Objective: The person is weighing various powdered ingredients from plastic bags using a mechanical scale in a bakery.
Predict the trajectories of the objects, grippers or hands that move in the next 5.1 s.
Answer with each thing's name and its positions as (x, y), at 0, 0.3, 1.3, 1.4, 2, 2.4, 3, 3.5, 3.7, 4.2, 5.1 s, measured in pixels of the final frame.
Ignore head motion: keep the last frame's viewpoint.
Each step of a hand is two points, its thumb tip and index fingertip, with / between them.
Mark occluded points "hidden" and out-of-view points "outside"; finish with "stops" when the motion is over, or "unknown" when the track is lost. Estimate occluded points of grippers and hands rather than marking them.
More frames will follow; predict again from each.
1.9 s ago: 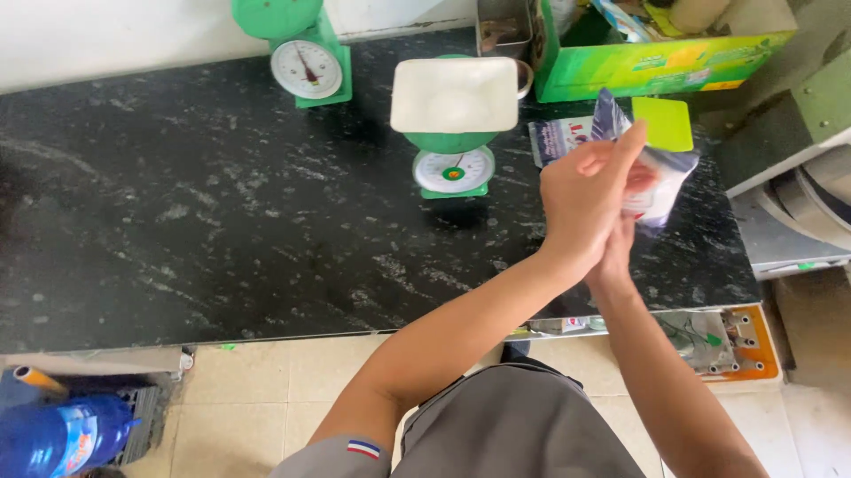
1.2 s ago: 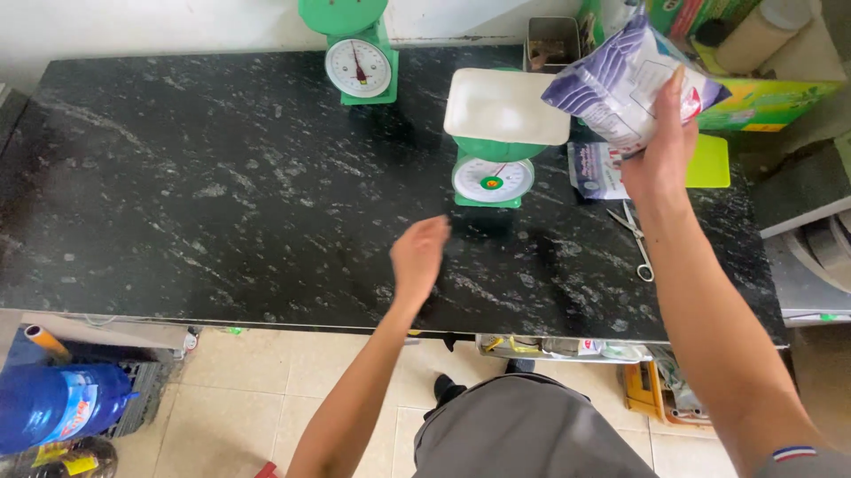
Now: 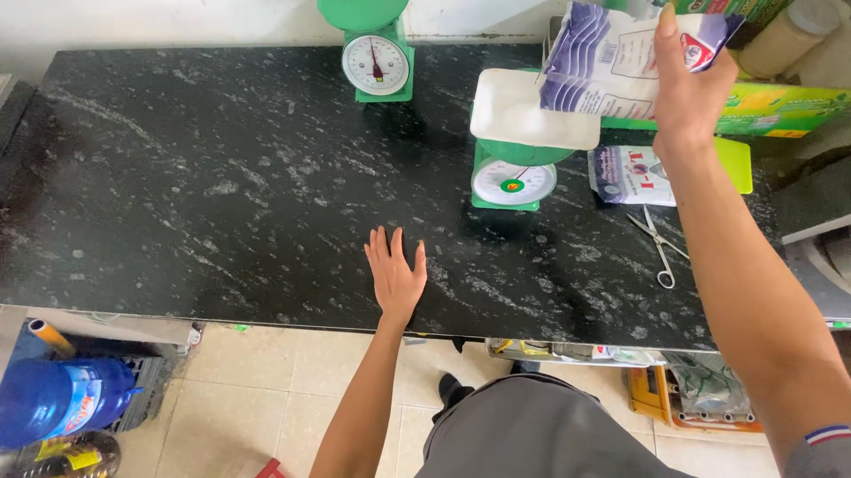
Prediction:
purple and white powder bag: (632, 64) (637, 63) (631, 60) (630, 61) (636, 60) (641, 48) (642, 64) (643, 64) (653, 54) (643, 74) (635, 119)
right hand: (667, 22)/(666, 41) (677, 21)/(674, 38) (664, 18)/(665, 40) (664, 19)/(665, 39) (669, 15)/(670, 36) (688, 6)/(682, 24) (685, 22)/(680, 43) (699, 23)/(681, 49) (715, 21)/(707, 36) (709, 33)/(688, 50) (679, 116)/(642, 107)

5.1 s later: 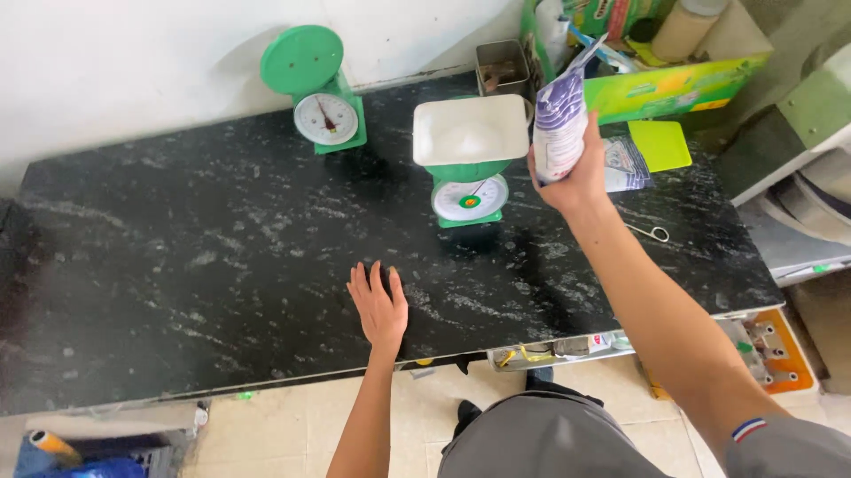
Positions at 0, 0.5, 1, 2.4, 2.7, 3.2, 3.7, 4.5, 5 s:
purple and white powder bag: (561, 119) (566, 165) (560, 134) (571, 24) (600, 33) (600, 59) (597, 59) (613, 44) (614, 35)
blue striped bag with bread picture: (605, 53) (605, 53) (605, 53) (630, 29) (714, 15) (718, 17) (710, 13) (725, 11) outside
left hand: (395, 274)/(377, 263) (542, 146)/(521, 127) (637, 54)/(597, 57) outside outside outside/(611, 9) outside outside/(622, 2) (634, 63)/(611, 25)
right hand: (597, 109)/(563, 107) (611, 142)/(582, 145) (605, 92)/(581, 95) (656, 31)/(666, 34) outside/(747, 16) (747, 4)/(749, 35) outside/(747, 24) (732, 14)/(720, 23) outside

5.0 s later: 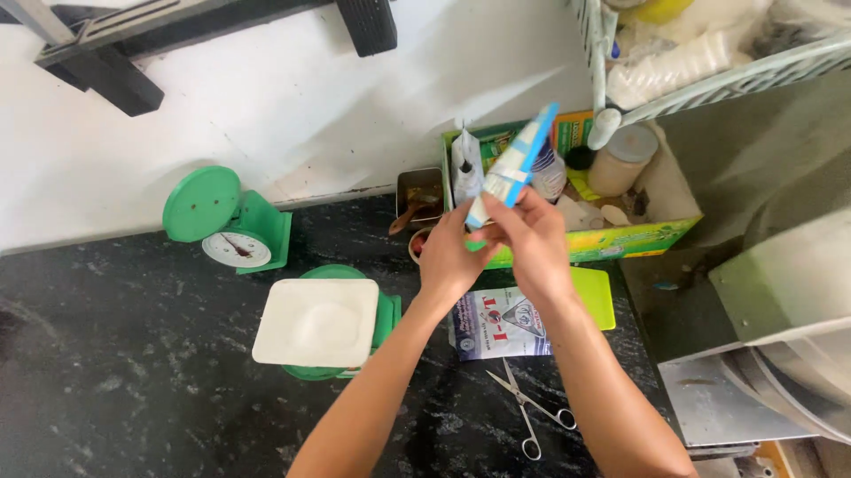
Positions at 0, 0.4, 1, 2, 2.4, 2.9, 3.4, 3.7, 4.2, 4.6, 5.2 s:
blue striped bag with bread picture: (513, 166) (449, 266) (384, 408) (395, 384) (397, 385) (372, 398) (347, 426) (326, 440) (332, 436) (344, 432) (342, 425)
green cardboard box: (572, 189) (572, 189) (566, 196) (567, 192) (568, 193) (564, 189) (554, 189) stops
small bowl of dark red items: (422, 244) (422, 244) (422, 244) (422, 244) (422, 244) (422, 244) (409, 255) (416, 249) (394, 256) stops
metal container with brush: (420, 198) (420, 198) (420, 198) (420, 198) (420, 198) (420, 198) (420, 198) (420, 198) (394, 200) (375, 204) (345, 221)
left hand: (500, 247)/(476, 204) (460, 307)/(453, 298) (396, 419)/(396, 405) (410, 410)/(412, 394) (414, 410)/(416, 392) (396, 421)/(398, 404) (373, 447)/(375, 437) (357, 461)/(359, 446) (360, 461)/(361, 450) (367, 459)/(369, 450) (365, 453)/(365, 453)
right hand: (493, 200)/(490, 200) (547, 269)/(532, 263) (642, 208)/(679, 209) (630, 212)/(679, 205) (626, 214)/(657, 205) (614, 219)/(685, 216) (415, 241)/(418, 240) (405, 241)/(410, 236) (387, 233)/(398, 230) (372, 234)/(377, 225) (382, 204)/(391, 196)

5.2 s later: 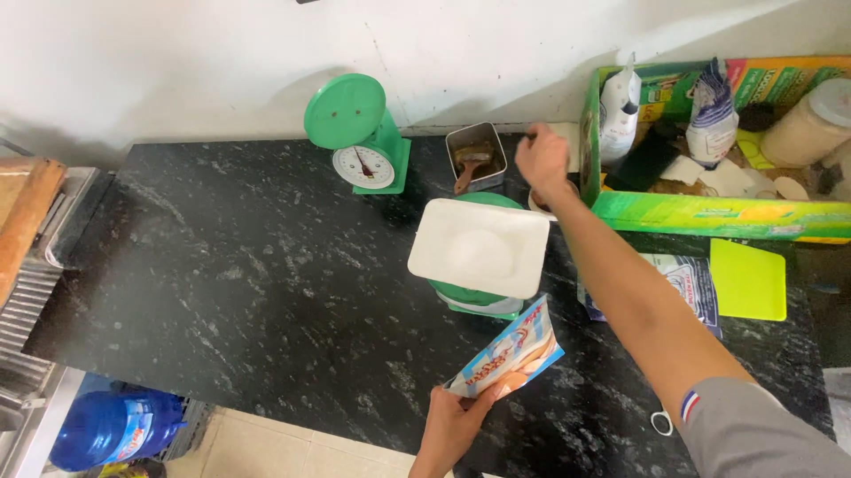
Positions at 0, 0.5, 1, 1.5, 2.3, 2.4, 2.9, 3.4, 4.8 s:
blue striped bag with bread picture: (511, 355) (517, 347) (515, 345) (517, 345) (518, 345) (517, 344) (509, 344) (530, 339) (638, 207)
metal container with brush: (476, 155) (476, 155) (476, 155) (476, 155) (516, 133) (529, 130) (547, 132) (536, 136) (536, 136)
flat cream-colored block: (564, 143) (554, 139) (539, 143) (538, 142) (547, 147) (547, 147) (547, 147) (547, 147) hidden
left hand: (498, 387)/(491, 388) (497, 378)/(496, 369) (498, 376)/(497, 362) (499, 374)/(500, 364) (500, 377)/(501, 368) (500, 376)/(502, 368) (494, 376)/(495, 368) (508, 377)/(504, 364) (401, 232)/(389, 210)
right hand: (521, 143)/(530, 135) (537, 162)/(543, 156) (520, 184)/(530, 161) (512, 191)/(521, 150) (521, 166)/(528, 161) (531, 164)/(539, 157) (555, 168)/(558, 168) (564, 216)/(561, 210) (688, 298)/(682, 279)

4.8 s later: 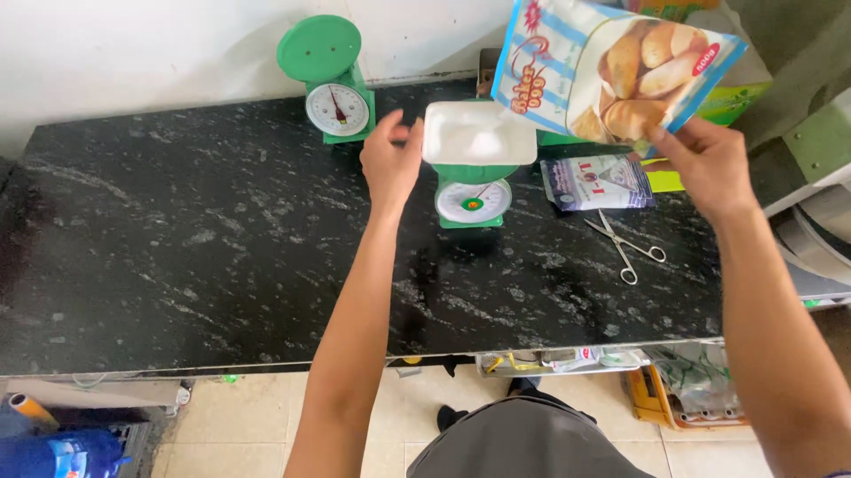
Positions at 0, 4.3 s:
blue striped bag with bread picture: (612, 72) (493, 47)
left hand: (421, 121)/(405, 107) (451, 112)/(449, 96)
right hand: (656, 132)/(647, 124) (634, 4)/(625, 22)

